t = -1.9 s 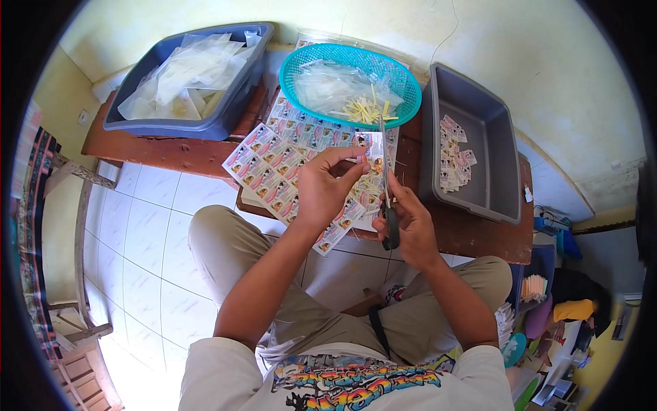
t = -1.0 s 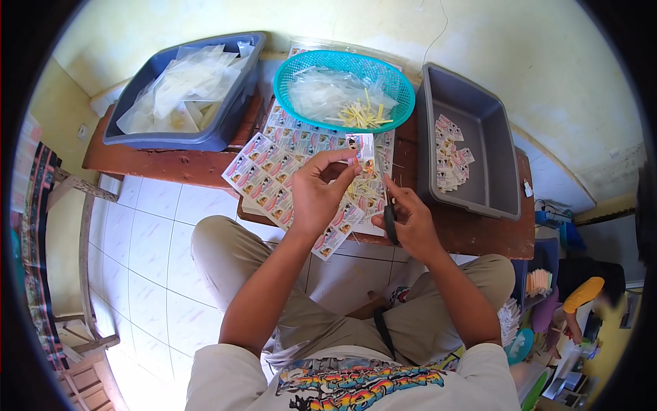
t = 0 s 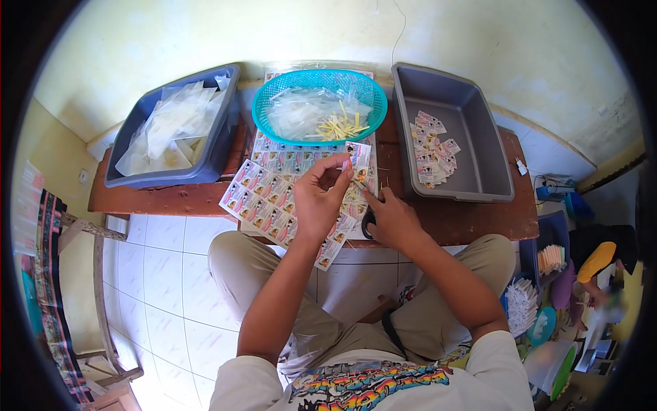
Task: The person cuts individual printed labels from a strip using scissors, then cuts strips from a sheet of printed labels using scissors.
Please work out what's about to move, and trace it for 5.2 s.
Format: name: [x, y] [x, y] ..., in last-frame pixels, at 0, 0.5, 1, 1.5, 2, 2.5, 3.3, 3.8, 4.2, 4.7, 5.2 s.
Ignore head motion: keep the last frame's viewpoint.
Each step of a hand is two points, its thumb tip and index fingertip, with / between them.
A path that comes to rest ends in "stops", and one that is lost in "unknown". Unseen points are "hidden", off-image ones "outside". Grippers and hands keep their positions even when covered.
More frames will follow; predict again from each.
small stack of printed labels: [358, 161] [381, 153] [443, 143] [451, 136] [441, 132] [445, 137] [443, 142] hidden hidden hidden hidden
left hand: [350, 173]/[348, 157] [365, 160]/[367, 143] [432, 143]/[438, 132] [441, 149]/[445, 123] [432, 139]/[435, 116] [435, 146]/[439, 122] [434, 146]/[436, 125] [400, 133]/[402, 115] [339, 174]/[337, 152] [322, 217]/[314, 178] [319, 215]/[317, 179]
right hand: [374, 226]/[367, 191] [397, 201]/[395, 181] [450, 142]/[446, 132] [462, 137]/[457, 127] [452, 134]/[447, 128] [455, 138]/[453, 130] [454, 143]/[454, 132] [423, 146]/[423, 129] [358, 184]/[354, 162] [334, 203]/[330, 184] [330, 204]/[326, 185]

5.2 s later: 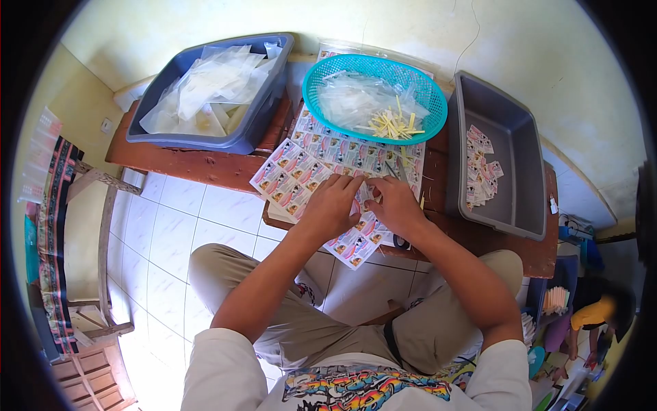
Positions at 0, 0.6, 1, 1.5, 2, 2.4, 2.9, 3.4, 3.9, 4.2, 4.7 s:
small stack of printed labels: hidden hidden hidden [354, 208] [355, 208] [357, 209] [362, 198] [387, 180] [401, 183] [402, 175] [405, 169]
left hand: [356, 214]/[362, 175] [358, 206]/[372, 168] [343, 211]/[354, 185] [339, 218]/[350, 195] [341, 217]/[352, 198] [342, 216]/[349, 203] [353, 198]/[354, 190] [376, 182]/[372, 174] [389, 189]/[388, 174] [390, 184]/[390, 172] [394, 180]/[393, 168]
right hand: [369, 203]/[369, 182] [375, 187]/[377, 178] [372, 204]/[373, 193] [356, 220]/[364, 203] [364, 220]/[367, 203] [365, 219]/[369, 204] [371, 200]/[372, 191] [399, 181]/[397, 172] [413, 180]/[412, 164] [412, 182]/[414, 159] [417, 181]/[421, 158]

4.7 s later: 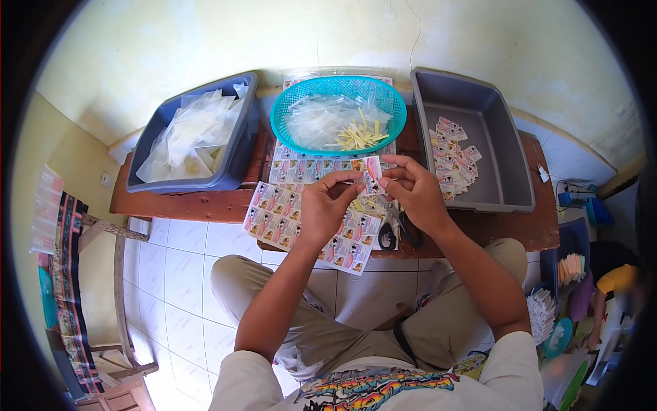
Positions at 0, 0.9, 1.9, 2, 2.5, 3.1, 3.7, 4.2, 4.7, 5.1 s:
small stack of printed labels: [369, 175] [358, 186] [350, 171] [350, 170] [355, 167] stops
left hand: [361, 187]/[358, 176] [353, 196]/[347, 187] [350, 187]/[341, 174] [351, 184]/[342, 172] [359, 183]/[349, 171] stops
right hand: [382, 182]/[383, 160] [390, 239]/[392, 208] [383, 253]/[392, 196] [384, 255]/[390, 198] [381, 257]/[381, 197] [378, 249]/[382, 193] stops

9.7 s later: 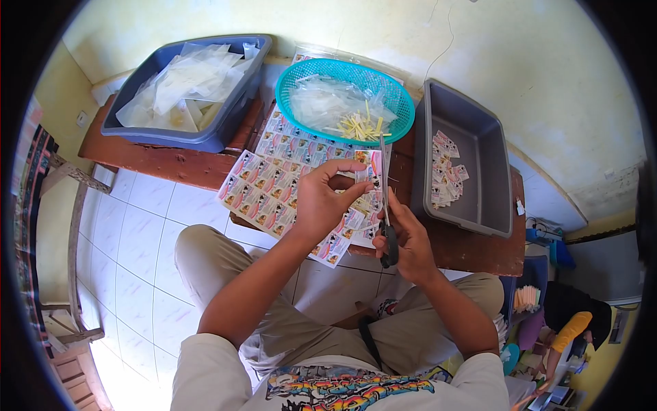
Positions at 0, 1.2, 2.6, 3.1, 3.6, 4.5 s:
black-handled scissors: [387, 212] [372, 214] [381, 221] stops
small stack of printed labels: [370, 169] [364, 173] [371, 185] [369, 181] [372, 183] [375, 186]
left hand: [368, 186]/[361, 168] [351, 178]/[355, 167] [361, 190]/[365, 179] [365, 196]/[370, 171] [367, 196]/[373, 169] [369, 202]/[376, 176]
right hand: [370, 242]/[386, 189] [372, 244]/[369, 207] [379, 193]/[378, 185] [382, 185]/[380, 181] [386, 185]/[385, 182] [397, 188]/[391, 181]

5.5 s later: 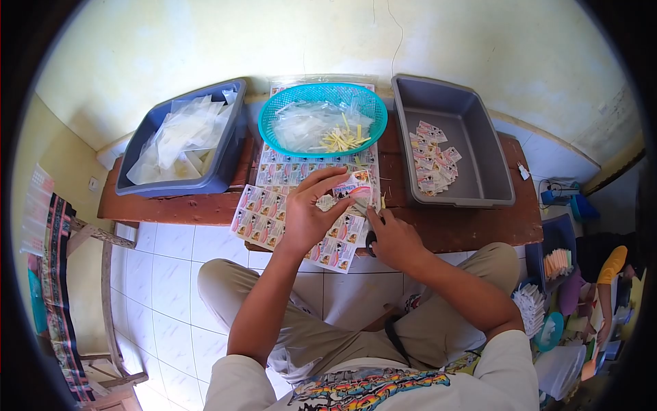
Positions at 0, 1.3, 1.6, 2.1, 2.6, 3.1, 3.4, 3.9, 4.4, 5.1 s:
black-handled scissors: [374, 218] [374, 197] stops
small stack of printed labels: [353, 185] [336, 165] stops
left hand: [349, 200]/[348, 175] [337, 181]/[330, 156] [339, 179]/[331, 155] [342, 183]/[334, 159] stops
right hand: [377, 242]/[374, 209] [375, 234]/[374, 178] [373, 232]/[368, 179] [372, 232]/[369, 179] stops

